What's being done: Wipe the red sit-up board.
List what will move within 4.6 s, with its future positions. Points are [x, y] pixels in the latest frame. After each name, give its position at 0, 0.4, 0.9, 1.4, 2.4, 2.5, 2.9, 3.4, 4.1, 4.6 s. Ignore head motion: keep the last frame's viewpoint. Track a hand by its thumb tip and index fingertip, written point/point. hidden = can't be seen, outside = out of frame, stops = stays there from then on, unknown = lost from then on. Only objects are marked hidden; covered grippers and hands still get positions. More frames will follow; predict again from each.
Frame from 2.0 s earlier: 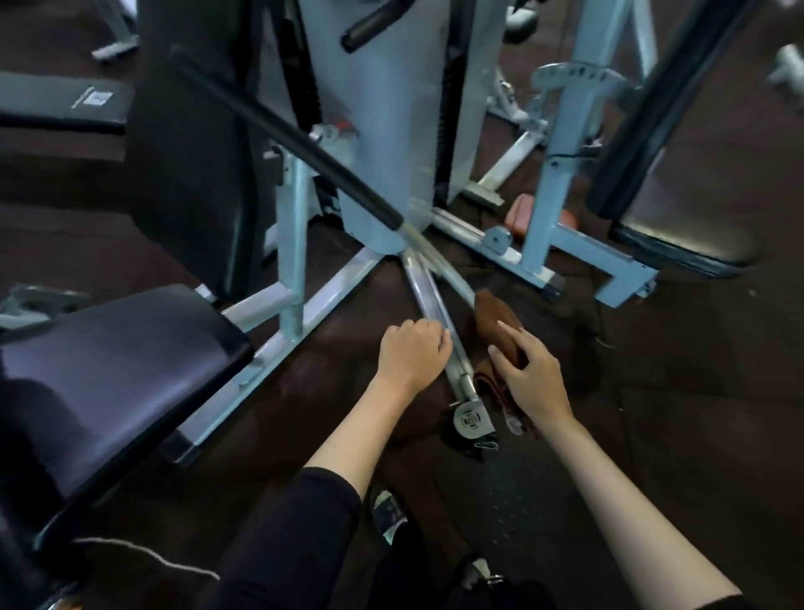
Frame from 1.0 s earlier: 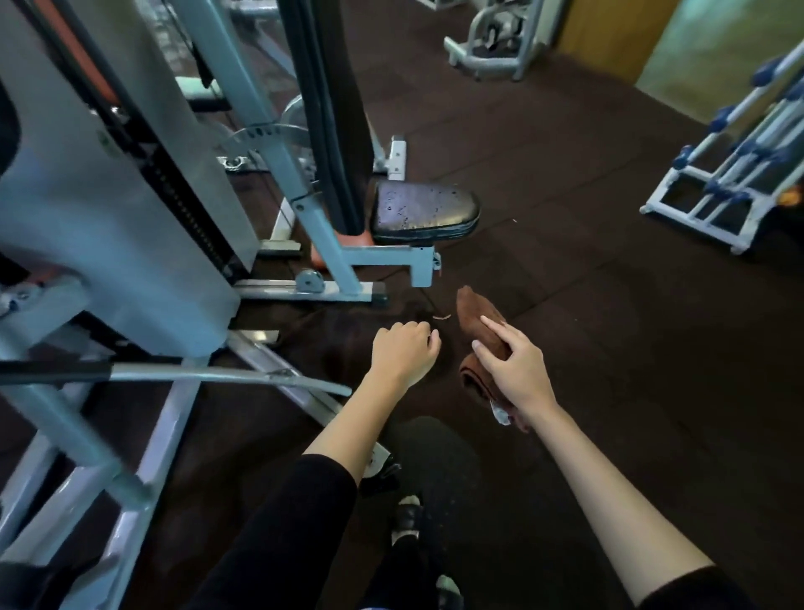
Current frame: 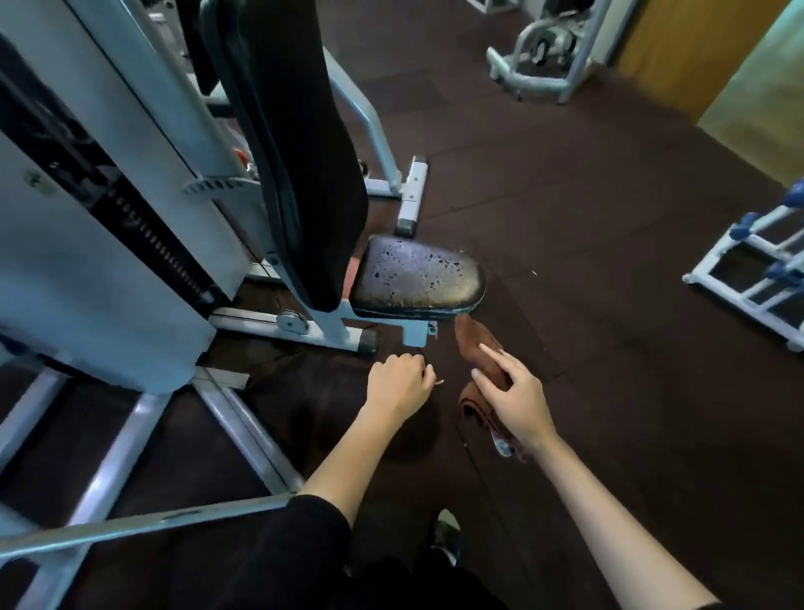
brown cloth: [482, 370] [477, 302] [430, 274] [390, 284] [375, 270] [380, 244] [386, 271] [410, 243] [446, 255] [476, 267]
left hand: [429, 362]/[416, 367] [430, 306]/[419, 316] [400, 284]/[393, 289] [380, 303]/[356, 294] [366, 298]/[347, 300] [366, 300]/[348, 298] [369, 294]/[348, 292] [399, 267]/[388, 256] [410, 270]/[404, 257] [411, 272]/[407, 258]
right hand: [474, 373]/[479, 346] [469, 305]/[470, 283] [429, 284]/[422, 266] [395, 298]/[378, 290] [392, 280]/[373, 276] [388, 256]/[374, 250] [392, 287]/[377, 276] [403, 256]/[400, 242] [431, 268]/[436, 252] [463, 280]/[468, 262]

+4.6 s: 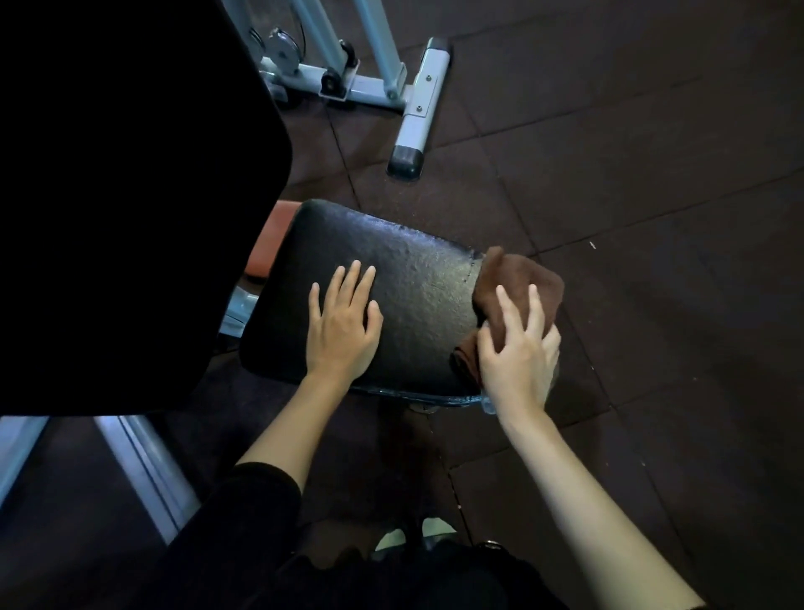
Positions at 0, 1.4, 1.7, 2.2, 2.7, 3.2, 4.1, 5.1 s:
brown cloth: [513, 302] [316, 326] [312, 261] [400, 253] [470, 308] [507, 304] [712, 405] hidden
left hand: [372, 302]/[367, 266] [278, 366]/[252, 336] [290, 345]/[262, 314] [353, 311]/[328, 276] [385, 322]/[371, 281] [414, 327]/[408, 285] [619, 353]/[599, 342] unknown
right hand: [482, 327]/[497, 288] [320, 371]/[295, 330] [311, 293]/[296, 263] [382, 281]/[380, 241] [436, 344]/[452, 296] [489, 329]/[498, 286] [709, 400]/[733, 353] unknown

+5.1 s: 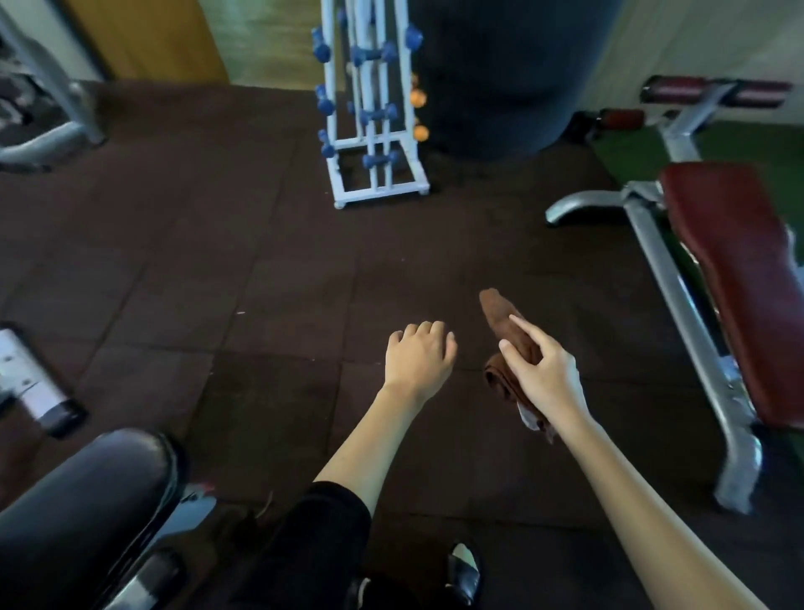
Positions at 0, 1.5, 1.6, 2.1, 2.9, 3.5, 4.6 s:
brown cloth: [511, 350] [768, 227] [775, 215] [791, 168] [756, 157] [697, 184] [689, 166]
left hand: [448, 334]/[441, 336] [720, 202]/[704, 210] [728, 192]/[711, 201] [754, 151]/[737, 161] [727, 147]/[715, 155] [678, 175]/[671, 169] [679, 168]/[666, 165]
right hand: [504, 341]/[511, 315] [769, 219]/[779, 210] [778, 206]/[786, 198] [790, 164]/[796, 157] [748, 158]/[753, 148] [687, 192]/[687, 180] [685, 175]/[681, 165]

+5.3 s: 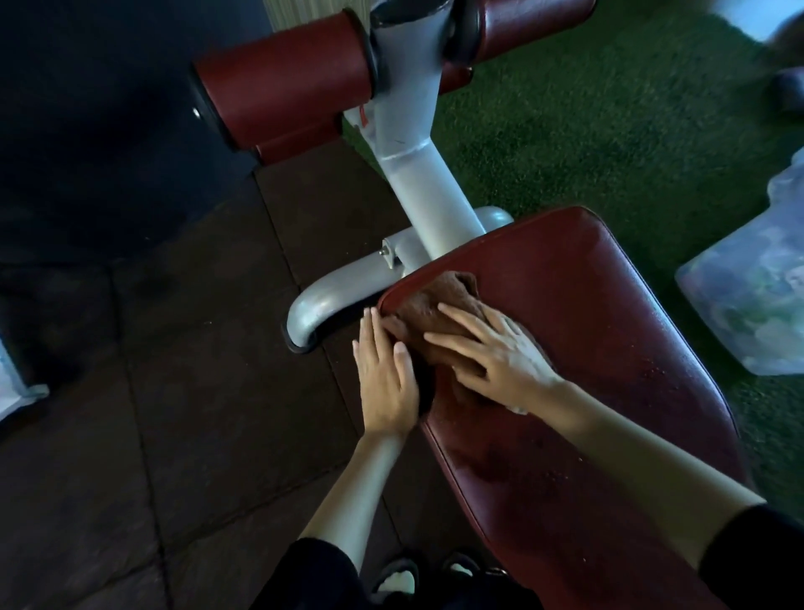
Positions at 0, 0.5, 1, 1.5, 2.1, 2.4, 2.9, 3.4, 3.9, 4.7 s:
brown cloth: [446, 327] [545, 267] [604, 243] [635, 329] [654, 381] [709, 425] [610, 438] [601, 420] [594, 479] [515, 488]
left hand: [397, 342]/[372, 309] [484, 311]/[475, 278] [494, 306]/[487, 269] [518, 327]/[517, 285] [585, 363]/[577, 320] [598, 388]/[600, 345] [506, 410]/[505, 366] [491, 427]/[491, 379] [494, 430]/[493, 380] [459, 429]/[463, 382]
right hand: [455, 366]/[429, 330] [522, 300]/[518, 261] [573, 267]/[583, 227] [618, 364]/[617, 320] [614, 398]/[640, 355] [654, 432]/[692, 399] [571, 459]/[585, 415] [591, 463]/[587, 415] [557, 526]/[574, 456] [509, 529]/[503, 477]

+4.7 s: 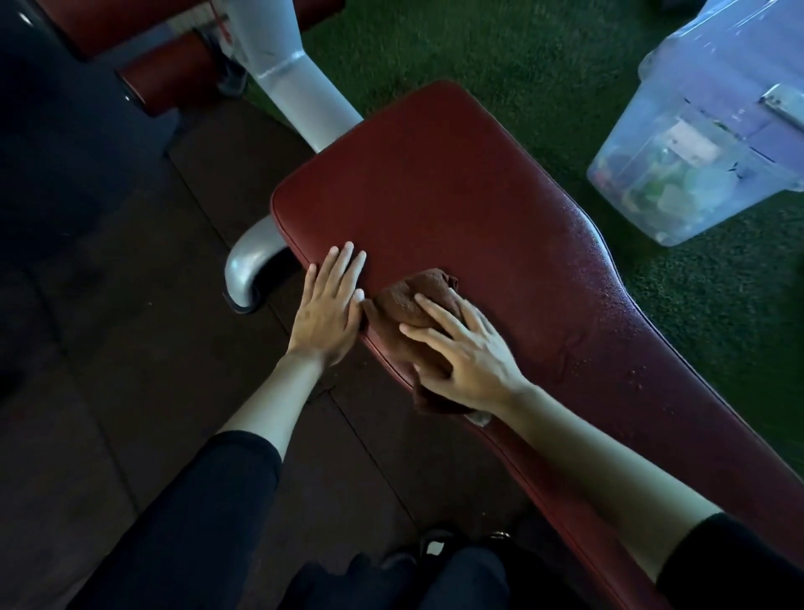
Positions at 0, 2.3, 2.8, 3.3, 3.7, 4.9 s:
brown cloth: [418, 330] [619, 303] [583, 338] [545, 374] [585, 464] hidden
left hand: [357, 286]/[357, 249] [513, 329]/[517, 290] unknown
right hand: [419, 365]/[406, 323] [580, 311]/[607, 286] unknown

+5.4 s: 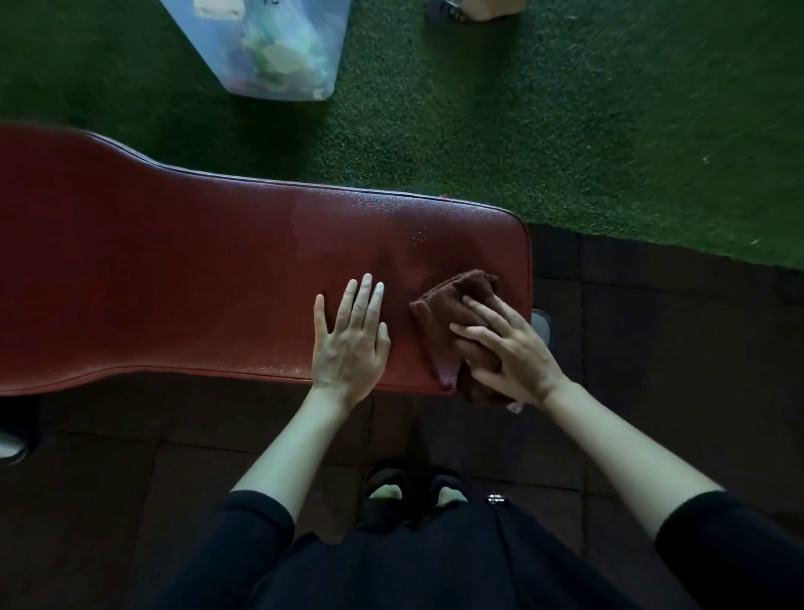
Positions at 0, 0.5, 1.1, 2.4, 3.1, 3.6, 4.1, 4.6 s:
brown cloth: hidden [470, 310] [485, 231] [389, 217] [285, 213] [331, 263] [312, 330] [264, 302]

